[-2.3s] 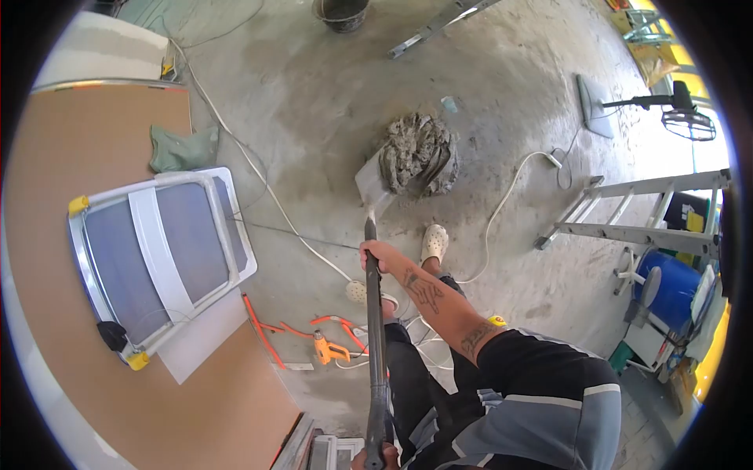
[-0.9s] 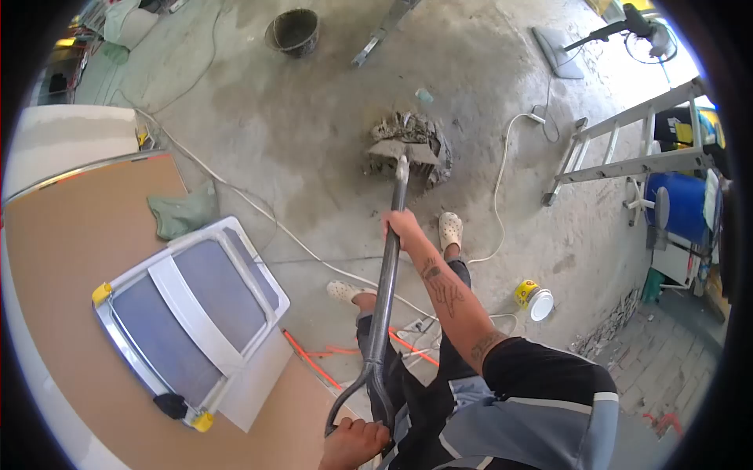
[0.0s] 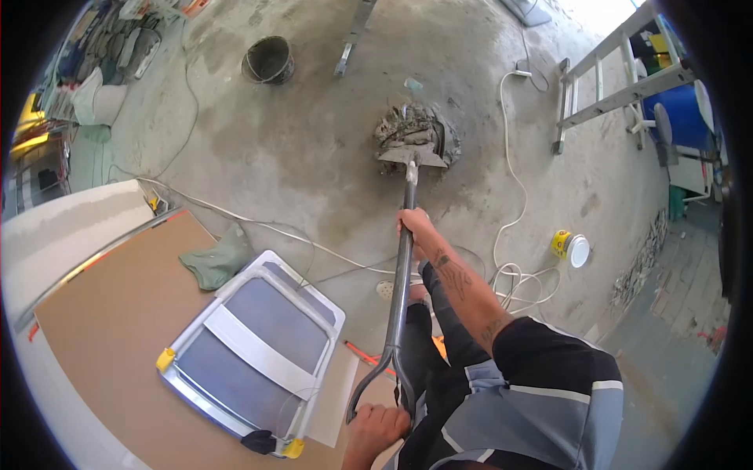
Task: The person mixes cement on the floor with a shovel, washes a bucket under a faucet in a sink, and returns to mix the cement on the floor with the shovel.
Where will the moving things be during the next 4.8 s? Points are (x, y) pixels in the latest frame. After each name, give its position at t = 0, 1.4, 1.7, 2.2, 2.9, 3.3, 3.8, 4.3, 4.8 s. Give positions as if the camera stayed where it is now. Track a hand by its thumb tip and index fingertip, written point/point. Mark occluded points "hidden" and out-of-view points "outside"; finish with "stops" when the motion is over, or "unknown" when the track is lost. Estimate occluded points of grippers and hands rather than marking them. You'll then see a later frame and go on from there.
metal shovel with D-handle: (402, 268) (229, 163) (265, 127) (290, 107) (349, 162) (320, 138) (278, 121) (266, 118) (254, 94)
left hand: (400, 413)/(395, 418) (111, 174)/(113, 191) (152, 111)/(148, 126) (149, 116)/(144, 139) (182, 252)/(184, 247) (162, 187)/(150, 182) (136, 145)/(130, 140) (130, 130)/(123, 126) (116, 121)/(116, 114)
right hand: (399, 215)/(399, 217) (251, 160)/(251, 160) (288, 123)/(287, 124) (324, 104)/(323, 107) (380, 140)/(380, 143) (369, 129)/(369, 132) (343, 121)/(342, 124) (328, 120)/(327, 123) (319, 96)/(317, 100)

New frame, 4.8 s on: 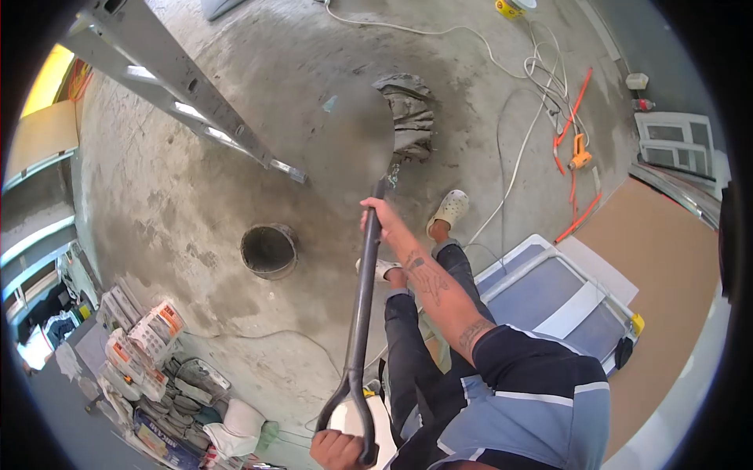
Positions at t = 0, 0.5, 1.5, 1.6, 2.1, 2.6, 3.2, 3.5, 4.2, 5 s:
metal shovel with D-handle: (367, 276) (368, 304) (426, 188) (441, 175) (443, 188) (424, 237) (415, 274) (418, 264) (344, 230) (330, 292)
left hand: (365, 442)/(358, 442) (337, 433)/(346, 443) (528, 324)/(513, 338) (527, 300)/(521, 305) (498, 330)/(498, 331) (447, 380)/(444, 384) (422, 430)/(418, 433) (426, 401)/(421, 405) (350, 460)/(364, 469) (281, 426)/(288, 431)
right hand: (363, 203)/(368, 206) (360, 279)/(362, 280) (381, 142)/(388, 143) (395, 130)/(400, 131) (408, 141)/(412, 141) (404, 178)/(407, 180) (402, 213)/(406, 213) (404, 196)/(408, 197) (323, 187)/(326, 188) (326, 270)/(326, 272)

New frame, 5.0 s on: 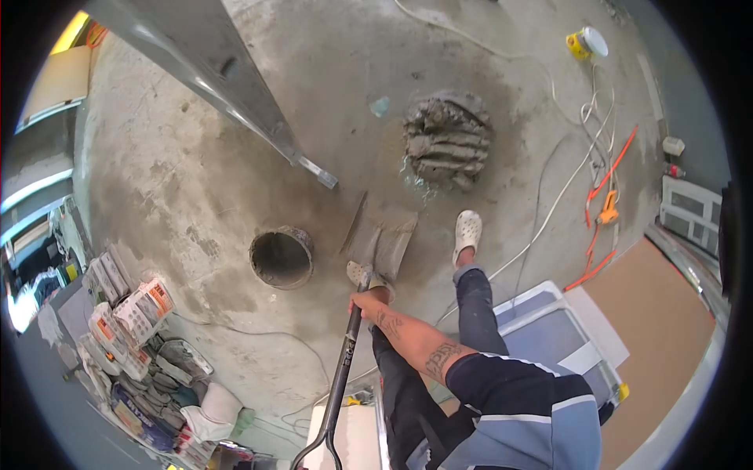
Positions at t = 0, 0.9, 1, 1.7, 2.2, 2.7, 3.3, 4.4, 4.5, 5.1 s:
metal shovel with D-handle: (352, 329) (359, 257) (383, 266) (507, 263) (493, 298) (459, 313) (484, 378) (661, 271) (674, 263) (701, 124)
left hand: (290, 463)/(298, 469) (299, 421)/(299, 422) (350, 444)/(343, 444) (501, 451)/(498, 452) (460, 458)/(454, 463) (432, 456)/(429, 459) outside unknown
right hand: (346, 295)/(345, 298) (369, 175)/(369, 181) (379, 175)/(381, 181) (477, 175)/(484, 182) (477, 207)/(482, 213) (450, 228)/(453, 233) (468, 228)/(472, 236) (571, 231)/(569, 231) (588, 236)/(586, 234) (631, 136)/(628, 135)

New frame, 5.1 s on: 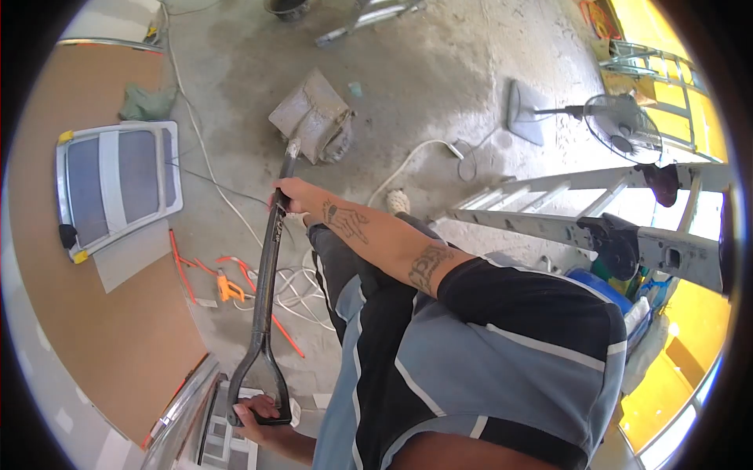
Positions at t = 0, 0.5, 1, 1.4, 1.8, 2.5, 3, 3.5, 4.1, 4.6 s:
metal shovel with D-handle: (271, 244) (364, 292) (382, 287) (388, 268) (371, 244) (337, 215) (327, 219) (258, 241) (246, 231) (209, 207)
left hand: (233, 404)/(257, 407) (353, 428)/(366, 428) (385, 393)/(402, 390) (405, 362)/(418, 361) (390, 329)/(402, 327) (396, 280)/(390, 293) (368, 308)/(364, 313) (261, 347)/(253, 351) (239, 319)/(231, 324) (179, 297)/(166, 301)
right hand: (273, 180)/(275, 186) (348, 233)/(347, 238) (364, 254)/(367, 257) (380, 254)/(381, 255) (367, 223)/(366, 224) (308, 183)/(312, 188) (310, 180)/(312, 183) (266, 197)/(265, 201) (263, 185)/(264, 188) (237, 164)/(236, 167)

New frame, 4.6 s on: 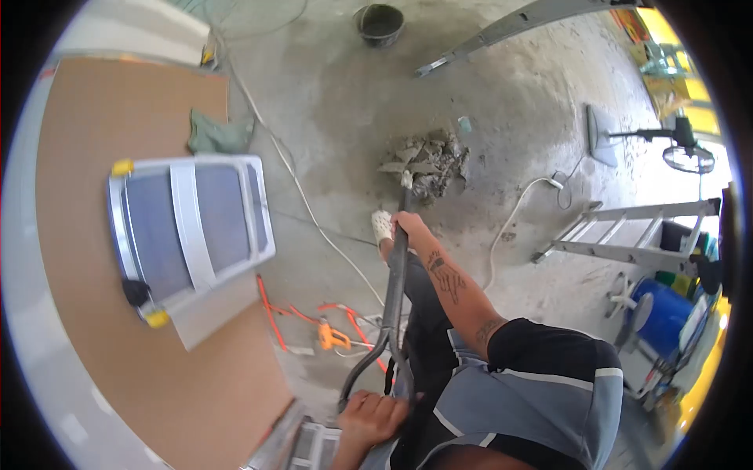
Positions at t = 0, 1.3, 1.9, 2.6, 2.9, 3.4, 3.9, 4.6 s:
metal shovel with D-handle: (397, 273) (334, 225) (316, 235) (342, 145) (339, 68) (295, 70) (345, 87) (357, 125)
left hand: (405, 393)/(390, 403) (252, 309)/(246, 310) (233, 308)/(216, 304) (253, 159)/(241, 133) outside/(199, 4) (215, 1)/(202, 10) (276, 18)/(265, 28) (237, 86)/(240, 82)
right hand: (393, 214)/(393, 217) (377, 186)/(376, 188) (368, 196)/(367, 198) (388, 150)/(386, 152) (395, 101)/(389, 103) (315, 82)/(313, 81) (379, 112)/(378, 111) (404, 143)/(400, 145)

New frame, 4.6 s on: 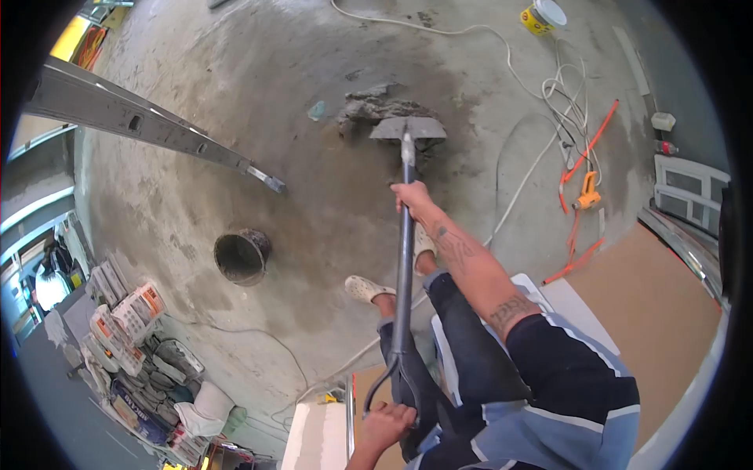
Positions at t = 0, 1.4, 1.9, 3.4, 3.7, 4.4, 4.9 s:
metal shovel with D-handle: (406, 258) (353, 322) (293, 319) (366, 300) (350, 304) (328, 310) (302, 232)
left hand: (407, 419)/(404, 419) (330, 447)/(329, 445) (250, 435)/(263, 439) (322, 468)/(323, 467) (307, 450)/(302, 451) (304, 434)/(297, 438) (301, 410)/(291, 412)
right hand: (393, 182)/(398, 187) (361, 246)/(364, 249) (295, 277)/(297, 278) (377, 207)/(381, 214) (369, 226)/(372, 229) (344, 239)/(347, 242) (318, 130)/(322, 132)

